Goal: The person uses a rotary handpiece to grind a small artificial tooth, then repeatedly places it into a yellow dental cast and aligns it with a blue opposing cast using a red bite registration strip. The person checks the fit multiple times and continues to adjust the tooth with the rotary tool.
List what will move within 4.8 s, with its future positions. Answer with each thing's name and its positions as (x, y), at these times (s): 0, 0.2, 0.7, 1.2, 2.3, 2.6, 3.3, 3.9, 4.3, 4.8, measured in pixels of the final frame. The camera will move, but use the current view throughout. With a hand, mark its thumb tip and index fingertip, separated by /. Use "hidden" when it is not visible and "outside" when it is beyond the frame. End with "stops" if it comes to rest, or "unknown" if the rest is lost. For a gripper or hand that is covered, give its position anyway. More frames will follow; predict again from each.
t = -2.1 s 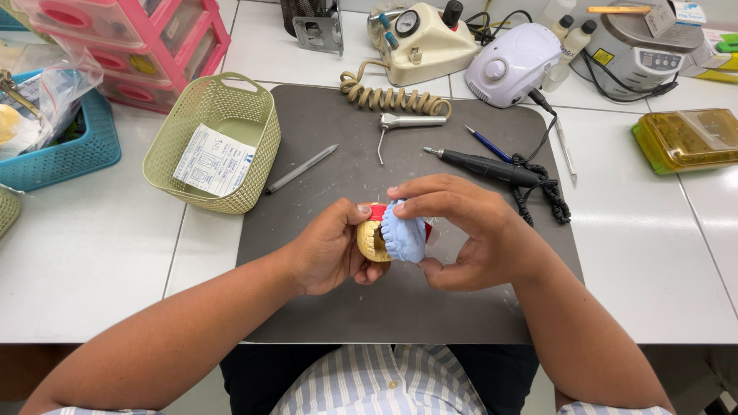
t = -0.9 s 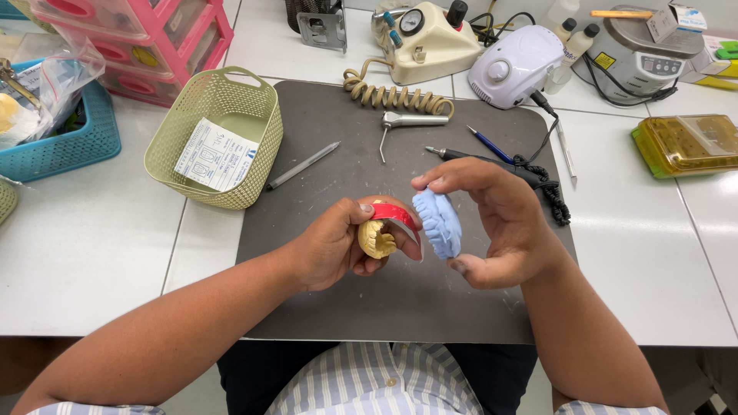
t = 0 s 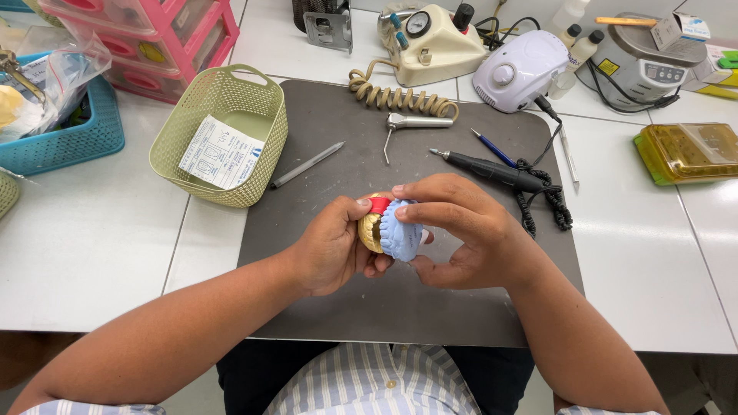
yellow dental cast: (370, 231) (369, 227) (387, 209) (389, 208) (407, 212) (413, 269) (384, 232) (391, 232) (379, 222) (390, 215)
blue dental cast: (400, 231) (397, 228) (418, 215) (419, 215) (420, 186) (403, 239) (366, 212) (368, 218) (357, 211) (365, 210)
red bite registration strip: (379, 205) (380, 201) (398, 176) (400, 175) (382, 187) (380, 269) (358, 241) (366, 249) (353, 245) (369, 249)
left hand: (365, 201)/(407, 216) (365, 198)/(405, 220) (387, 217)/(406, 173) (391, 219)/(414, 175) (411, 258)/(382, 152) (415, 301)/(421, 189) (405, 252)/(386, 184) (411, 259)/(383, 185) (398, 239)/(363, 186) (408, 246)/(372, 182)
right hand: (417, 255)/(400, 215) (414, 252)/(396, 213) (424, 242)/(423, 194) (431, 245)/(427, 190) (404, 236)/(420, 164) (425, 283)/(424, 219) (386, 246)/(409, 219) (391, 249)/(409, 220) (397, 246)/(403, 208) (387, 253)/(405, 201)

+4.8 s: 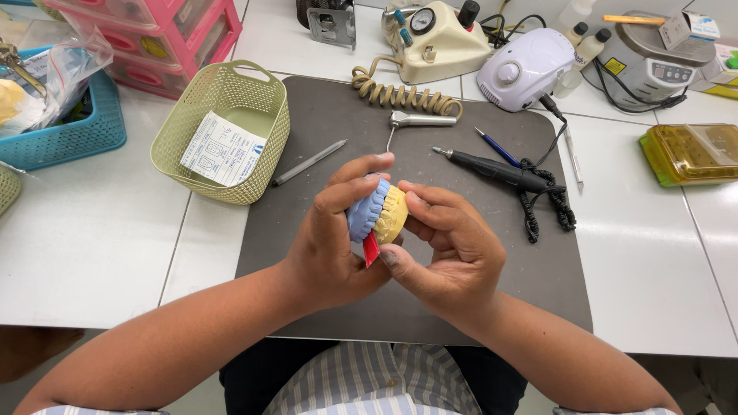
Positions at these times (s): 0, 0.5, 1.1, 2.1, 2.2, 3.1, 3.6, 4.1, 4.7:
yellow dental cast: (392, 214) (412, 204) (417, 205) (415, 225) (415, 221) (415, 209) stops
blue dental cast: (367, 209) (378, 199) (384, 200) (391, 181) (390, 177) (393, 165) stops
red bite registration strip: (370, 249) (398, 237) (408, 239) (406, 241) (408, 236) (408, 223) stops
left hand: (409, 246)/(374, 181) (380, 243)/(383, 159) (392, 249)/(395, 164) (382, 243)/(397, 194) (383, 240)/(398, 192) (386, 230)/(394, 181) stops
right hand: (388, 253)/(407, 200) (408, 255)/(428, 181) (416, 254)/(428, 190) (413, 259)/(421, 208) (414, 256)/(422, 206) (416, 242)/(424, 195) stops

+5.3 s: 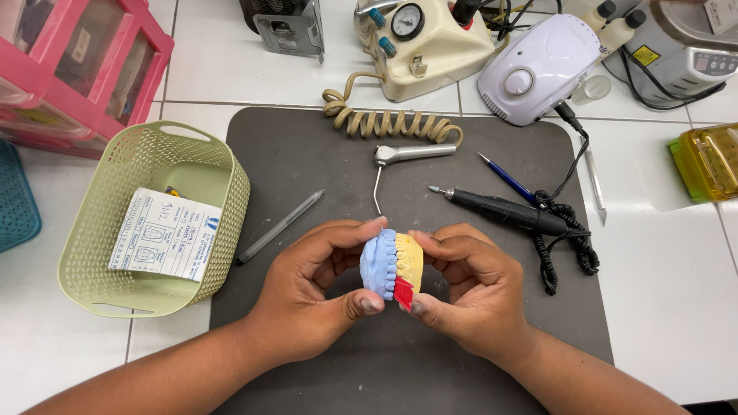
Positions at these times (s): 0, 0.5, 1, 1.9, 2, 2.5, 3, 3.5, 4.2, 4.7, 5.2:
yellow dental cast: (408, 261) (411, 264) (412, 260) (441, 219) (457, 223) (434, 260) (392, 307) (412, 280) (423, 270) (432, 263) (432, 263)
blue dental cast: (378, 264) (380, 265) (381, 263) (354, 220) (354, 231) (380, 257) stops
red bite registration strip: (402, 293) (402, 297) (402, 292) (371, 265) (371, 277) (376, 320) stops
small artificial tooth: hidden hidden hidden (466, 204) (485, 204) (451, 227) (394, 268) (367, 273) hidden hidden (389, 275)
left hand: (377, 305)/(381, 227) (377, 305)/(384, 229) (379, 301)/(383, 226) (330, 209)/(356, 181) (328, 208)/(359, 189) (364, 235)/(365, 210) (381, 287)/(383, 271) (367, 273)/(357, 266) (378, 272)/(374, 263) (378, 282)/(380, 272) (388, 290)/(386, 271)
right hand: (412, 304)/(417, 242) (414, 306)/(419, 242) (414, 300)/(419, 238) (498, 197)/(435, 196) (517, 198)/(443, 198) (481, 219)/(414, 212) (411, 258)/(382, 250) (428, 232)/(398, 236) (411, 241)/(397, 242) (400, 255)/(398, 262) (403, 263)/(393, 273)

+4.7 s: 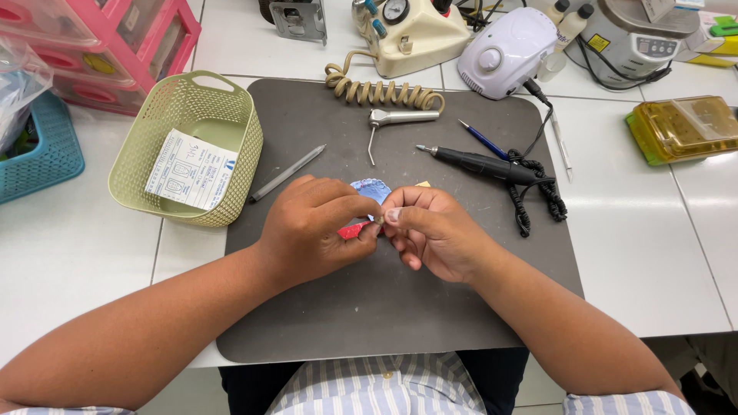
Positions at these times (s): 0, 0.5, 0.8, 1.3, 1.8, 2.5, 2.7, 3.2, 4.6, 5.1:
small artificial tooth: hidden (382, 220) (374, 213) (382, 230) (381, 233) (389, 242) stops
black rotary handpiece: (481, 165) (481, 165) (481, 165) (488, 141) (448, 201) (443, 222) stops
left hand: (372, 228)/(373, 213) (381, 228)/(378, 209) (371, 225)/(369, 208) (377, 238)/(376, 231) (376, 241)/(375, 233) (379, 250)/(382, 246) stops
right hand: (392, 211)/(391, 219) (394, 213)/(385, 224) (429, 179)/(431, 168) (473, 142)/(476, 138) (393, 225)/(434, 206) (383, 251)/(433, 225) stops

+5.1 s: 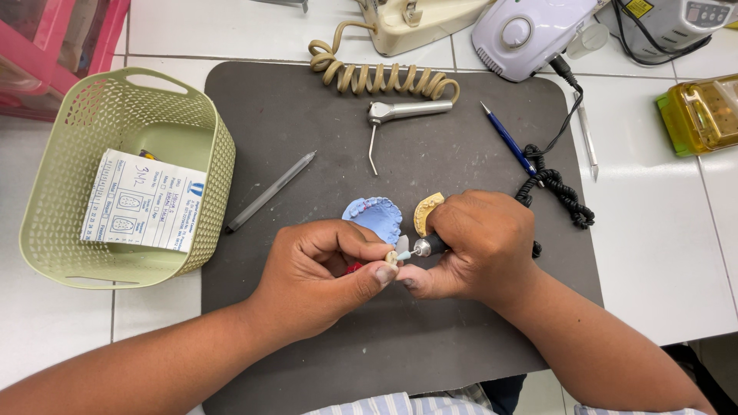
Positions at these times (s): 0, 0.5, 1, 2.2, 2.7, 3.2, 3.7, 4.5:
left hand: (384, 273)/(384, 265) (385, 275)/(381, 270) (383, 276)/(378, 269) (388, 278)/(375, 271) (387, 276)/(370, 272) stops

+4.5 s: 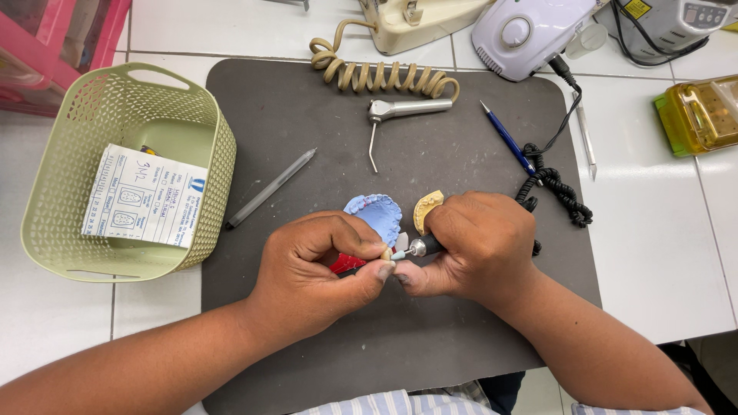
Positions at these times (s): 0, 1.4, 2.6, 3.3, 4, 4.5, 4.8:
small artificial tooth: (387, 254) (386, 250) (397, 250) (393, 249) (394, 263) (394, 270) (394, 271)
black rotary handpiece: (454, 236) (454, 236) (459, 256) (469, 238) (461, 244) stops
left hand: (385, 272)/(368, 265) (384, 266)/(368, 266) (385, 258)/(393, 249) (382, 261)/(394, 249) (384, 282)/(390, 267) stops
right hand: (383, 272)/(445, 236) (382, 266)/(451, 242) (401, 260)/(401, 237) (401, 265)/(449, 236) (392, 267)/(456, 244) (389, 276)/(445, 239) (389, 279)/(443, 242)

